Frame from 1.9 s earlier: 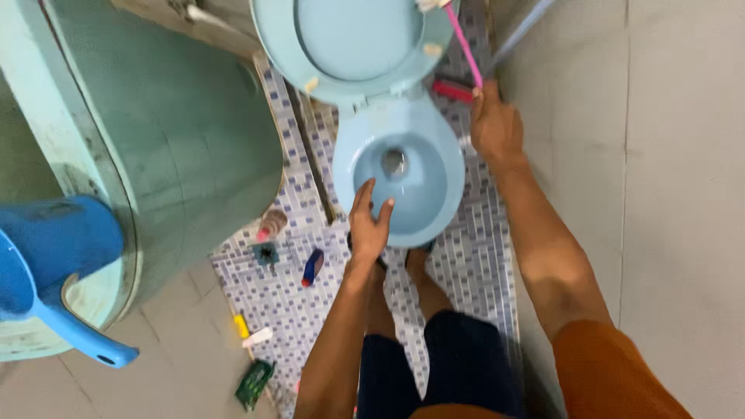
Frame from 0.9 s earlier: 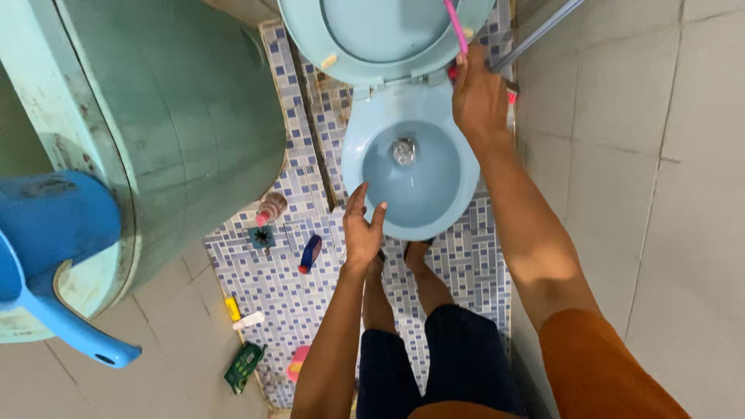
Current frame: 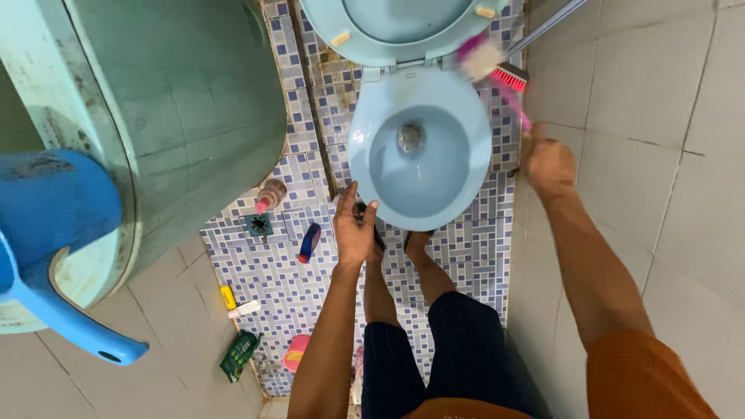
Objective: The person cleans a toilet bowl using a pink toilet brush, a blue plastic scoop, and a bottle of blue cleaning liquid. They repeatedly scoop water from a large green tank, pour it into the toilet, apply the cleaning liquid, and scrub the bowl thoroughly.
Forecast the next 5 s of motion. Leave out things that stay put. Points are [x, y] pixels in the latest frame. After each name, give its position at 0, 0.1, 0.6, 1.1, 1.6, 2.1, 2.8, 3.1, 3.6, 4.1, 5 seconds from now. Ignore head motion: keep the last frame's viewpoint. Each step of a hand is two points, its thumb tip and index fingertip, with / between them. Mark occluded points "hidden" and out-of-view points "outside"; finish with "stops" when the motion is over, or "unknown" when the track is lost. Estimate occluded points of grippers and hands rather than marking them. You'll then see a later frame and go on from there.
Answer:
pink toilet brush: [497, 79] [510, 79] [436, 123] [396, 121] [369, 130] [359, 98] [481, 89] [506, 160] [479, 192] [371, 184] [293, 199]
left hand: [374, 203]/[355, 181] [376, 201]/[357, 180] [399, 189]/[381, 166] [406, 197]/[388, 176] [398, 199]/[381, 179] [399, 206]/[382, 185] [413, 203]/[396, 184] [443, 211]/[426, 191] [464, 224]/[450, 205] [402, 233]/[390, 224] [304, 203]/[303, 193]
right hand: [521, 134]/[528, 141] [526, 136]/[532, 136] [462, 170]/[465, 166] [440, 156]/[444, 168] [412, 167]/[418, 166] [403, 144]/[408, 143] [502, 157]/[509, 155] [519, 207]/[523, 208] [503, 245]/[508, 242] [416, 229]/[421, 224] [148, 305]/[149, 287]

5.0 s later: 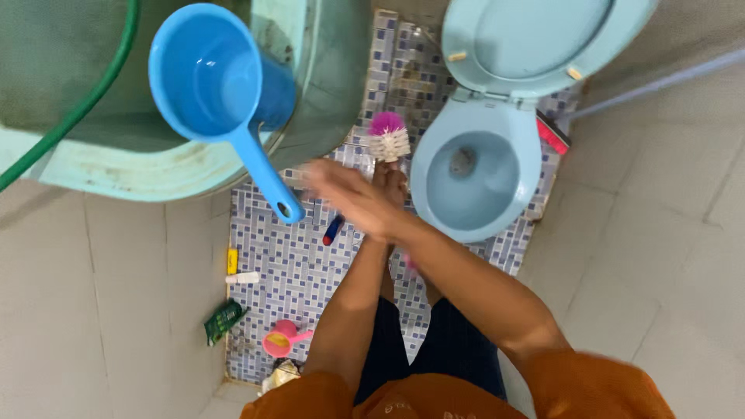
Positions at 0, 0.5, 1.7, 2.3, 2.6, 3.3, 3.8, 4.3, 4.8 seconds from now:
pink toilet brush: [391, 169] [413, 154] [469, 201] [479, 157] [478, 160] [486, 44] [516, 64] [557, 49] [490, 105]
blue plastic scoop: [221, 87] [346, 92] [507, 76] [515, 40] [554, 125] [592, 5] [647, 56] [687, 67] [630, 75]
left hand: [400, 175]/[401, 167] [405, 170]/[412, 161] [482, 158]/[486, 174] [504, 135]/[499, 137] [507, 141]/[491, 149] outside [562, 8]/[542, 26] [608, 15]/[586, 23] [529, 67]/[510, 75]
right hand: [319, 182]/[307, 175] [387, 186]/[378, 173] [537, 133]/[539, 135] [559, 116]/[566, 101] [569, 176]/[560, 179] [617, 7]/[628, 4] [665, 80]/[658, 85] [712, 77]/[721, 75] [619, 123]/[636, 111]

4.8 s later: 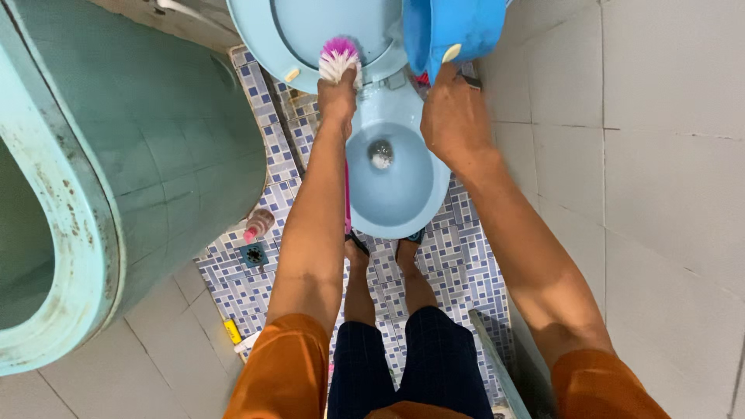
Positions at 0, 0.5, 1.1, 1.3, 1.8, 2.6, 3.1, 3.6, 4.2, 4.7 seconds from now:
pink toilet brush: [342, 116] [341, 137] [324, 115] [336, 140] [359, 189] [214, 273] outside [10, 268] outside [10, 268]
blue plastic scoop: [452, 26] [410, 73] [368, 71] [381, 78] [342, 115] outside outside [38, 139] [58, 182] outside
left hand: [353, 67]/[345, 78] [346, 89]/[347, 99] [332, 85]/[330, 83] [343, 106]/[340, 106] [352, 135]/[353, 127] [200, 254]/[211, 235] outside outside outside outside
right hand: [436, 100]/[447, 79] [413, 128]/[422, 115] [381, 147]/[388, 123] [394, 159]/[399, 134] [391, 201]/[382, 179] outside outside [64, 153]/[67, 141] [68, 179]/[79, 164] outside/[1, 189]

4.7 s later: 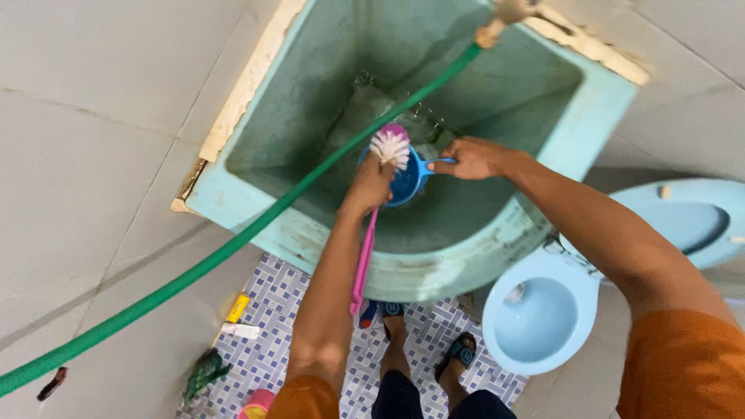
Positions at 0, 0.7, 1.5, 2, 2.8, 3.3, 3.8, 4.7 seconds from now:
pink toilet brush: [376, 204] [576, 349] [631, 404] [592, 374] [566, 381] [534, 402] [494, 381] [517, 355]
blue plastic scoop: [402, 175] [609, 268] outside [701, 380] [683, 412] outside outside [655, 402]
left hand: [392, 165]/[390, 157] [615, 321]/[616, 301] [658, 381]/[658, 377] [624, 348]/[617, 346] [593, 359]/[589, 356] [562, 388]/[552, 386] [517, 372]/[505, 367] [535, 333]/[529, 344]
right hand: [428, 168]/[447, 171] [606, 339]/[592, 334] outside [681, 397]/[679, 404] outside outside outside outside

